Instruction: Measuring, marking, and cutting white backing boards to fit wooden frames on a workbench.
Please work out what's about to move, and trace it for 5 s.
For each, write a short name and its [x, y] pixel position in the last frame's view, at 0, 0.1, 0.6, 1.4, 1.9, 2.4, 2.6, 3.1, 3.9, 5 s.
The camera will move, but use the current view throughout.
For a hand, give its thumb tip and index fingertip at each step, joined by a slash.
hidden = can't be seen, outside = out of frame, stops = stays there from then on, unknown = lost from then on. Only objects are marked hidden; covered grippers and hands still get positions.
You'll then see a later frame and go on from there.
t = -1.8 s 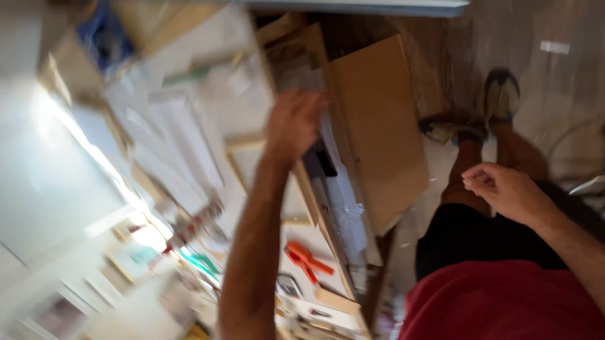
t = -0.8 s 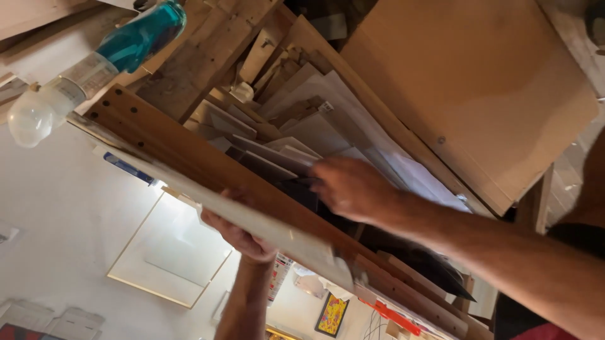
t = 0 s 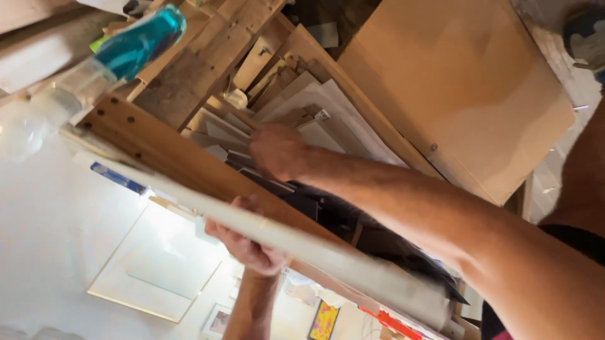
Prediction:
white backing board: hidden hidden hidden outside outside [338, 292] [329, 304] outside [315, 261] [318, 258]
left hand: [269, 245]/[263, 224] [271, 232]/[259, 217] [265, 238]/[261, 221] [268, 262]/[268, 231] outside outside/[405, 326] outside outside [359, 302]/[355, 291] [377, 303]/[359, 289]
right hand: [254, 161]/[265, 167] [256, 166]/[270, 172] [252, 137]/[255, 135] outside outside [367, 336]/[345, 287] [337, 335]/[316, 308] outside [272, 242]/[251, 231] [281, 243]/[260, 226]

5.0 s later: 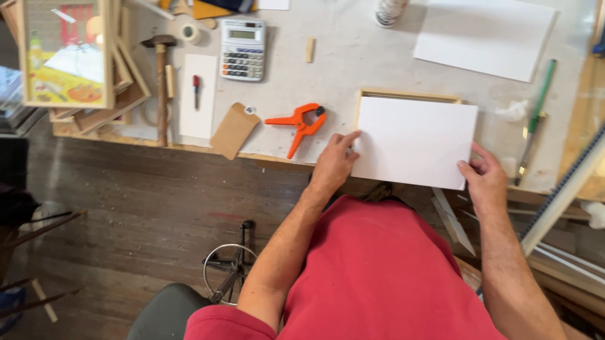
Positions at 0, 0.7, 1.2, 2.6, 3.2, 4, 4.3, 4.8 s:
red-capped marker pen: [197, 90] [194, 88] [391, 136] [511, 96] [510, 93] [512, 87] [513, 88] [504, 97]
left hand: [356, 155]/[359, 133] [197, 103]/[191, 102] [369, 143]/[381, 140] [364, 143]/[361, 122] stops
right hand: [460, 164]/[473, 144] [487, 175]/[485, 172] [395, 159]/[399, 134] [489, 99]/[486, 96] [484, 102]/[480, 103] [485, 97]/[481, 102] [485, 97]/[482, 102] [479, 108]/[475, 109]

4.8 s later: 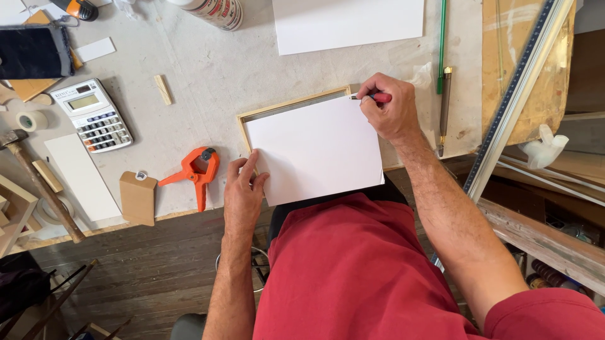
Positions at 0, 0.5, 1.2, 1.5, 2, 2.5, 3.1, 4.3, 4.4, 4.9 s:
white backing board: [315, 150] [314, 150] [314, 149] [315, 149] [318, 150] [311, 122] stops
red-capped marker pen: [374, 97] [374, 96] [373, 96] [377, 95] [391, 146] [382, 117] [388, 155] [378, 162] [379, 163] [419, 141]
left hand: [265, 174]/[254, 153] [265, 174]/[253, 153] [265, 174]/[254, 153] [266, 174]/[255, 153] [263, 175]/[250, 150] [258, 167]/[241, 146] [267, 171]/[258, 149] stops
right hand: [367, 98]/[363, 100] [366, 99]/[361, 99] [365, 100]/[360, 101] [369, 94]/[364, 97] [372, 149]/[379, 138] [365, 118]/[375, 106] [368, 153]/[372, 153] [370, 161]/[367, 161] [369, 162]/[367, 163] [404, 138]/[396, 146]

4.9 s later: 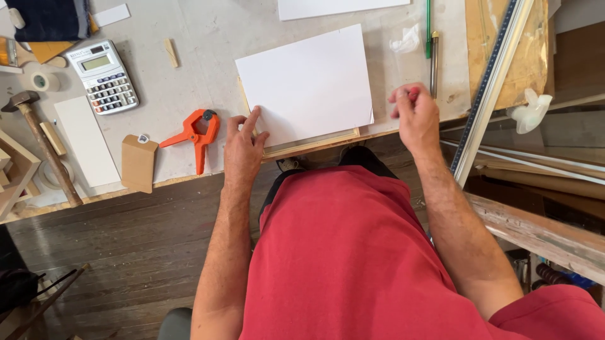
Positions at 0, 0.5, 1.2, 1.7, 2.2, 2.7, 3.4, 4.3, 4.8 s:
white backing board: [305, 87] [309, 88] [330, 87] [343, 82] [319, 85] [378, 21] outside outside outside
red-capped marker pen: [411, 95] [381, 114] [382, 115] [383, 116] [357, 122] [418, 94] [427, 1] [379, 20] [358, 28]
orange spring clamp: [196, 135] [196, 135] [199, 134] [82, 160] [85, 171] stops
smaller white board: [340, 7] [340, 7] [340, 7] [340, 7] [340, 7] [340, 7] [340, 7] [340, 7] outside
left hand: [267, 134]/[257, 109] [269, 135]/[258, 110] [208, 152]/[174, 126] [96, 162]/[69, 168] [216, 163]/[213, 150] [211, 150]/[211, 142] [199, 114]/[181, 103] stops
right hand: [397, 92]/[390, 103] [369, 115]/[375, 114] [370, 115]/[373, 120] [372, 114]/[376, 122] [343, 121]/[357, 111] [405, 91]/[410, 82] [410, 3]/[418, 10] outside outside

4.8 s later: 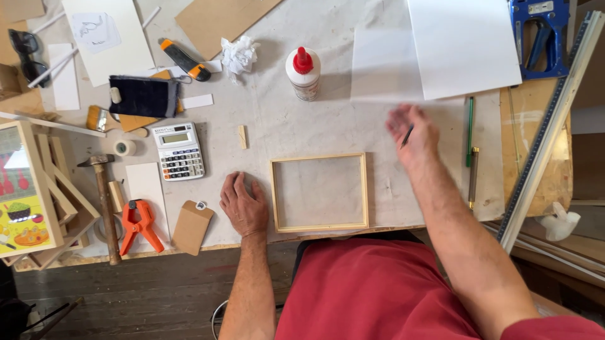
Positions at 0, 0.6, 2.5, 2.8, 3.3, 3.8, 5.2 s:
light wooden frame: [320, 193] [320, 193] [320, 193] [320, 193] [320, 193] [318, 191] [249, 81]
red-capped marker pen: [408, 134] [428, 123] stops
long brown board strip: [223, 21] [223, 21] [223, 38] [270, 52] [302, 74] [290, 92] [338, 128]
left hand: [254, 184]/[243, 174] [254, 184]/[241, 174] [248, 182]/[237, 174] [248, 182]/[236, 174] [245, 183]/[234, 174] [273, 206]/[265, 187] [252, 134]/[236, 136]
right hand: [416, 106]/[405, 107] [341, 123]/[359, 80] [241, 56]/[187, 19] [272, 74]/[214, 49] [287, 98]/[255, 102] [280, 96]/[252, 99] [328, 232]/[315, 195]

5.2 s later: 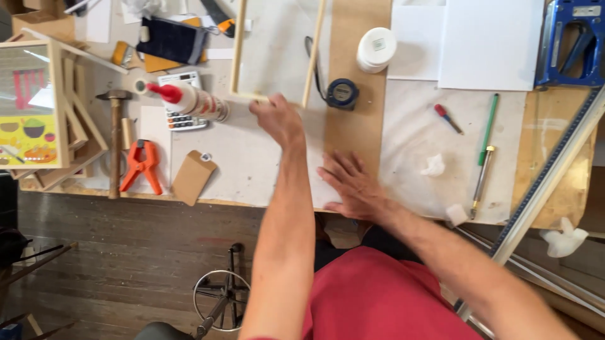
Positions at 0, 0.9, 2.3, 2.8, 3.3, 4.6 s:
white backing board: [492, 42] [492, 42] [492, 42] [492, 42] [486, 51] [324, 157]
light wooden frame: [277, 45] [280, 18] stops
long brown board strip: [355, 109] [378, 63] [373, 68] [352, 119] [361, 107] [361, 107]
dark blue tape measure: [341, 93] [328, 73] hidden hidden [340, 10] hidden
left hand: [270, 99]/[254, 99] [336, 84]/[336, 58] [322, 164]/[316, 150] [323, 202]/[319, 186] [280, 211]/[276, 201] [277, 203]/[270, 181]
right hand: [327, 209]/[321, 169] [326, 192]/[324, 164] [357, 161]/[372, 139] [362, 198]/[378, 173] [490, 69]/[480, 85] [370, 201]/[378, 178]

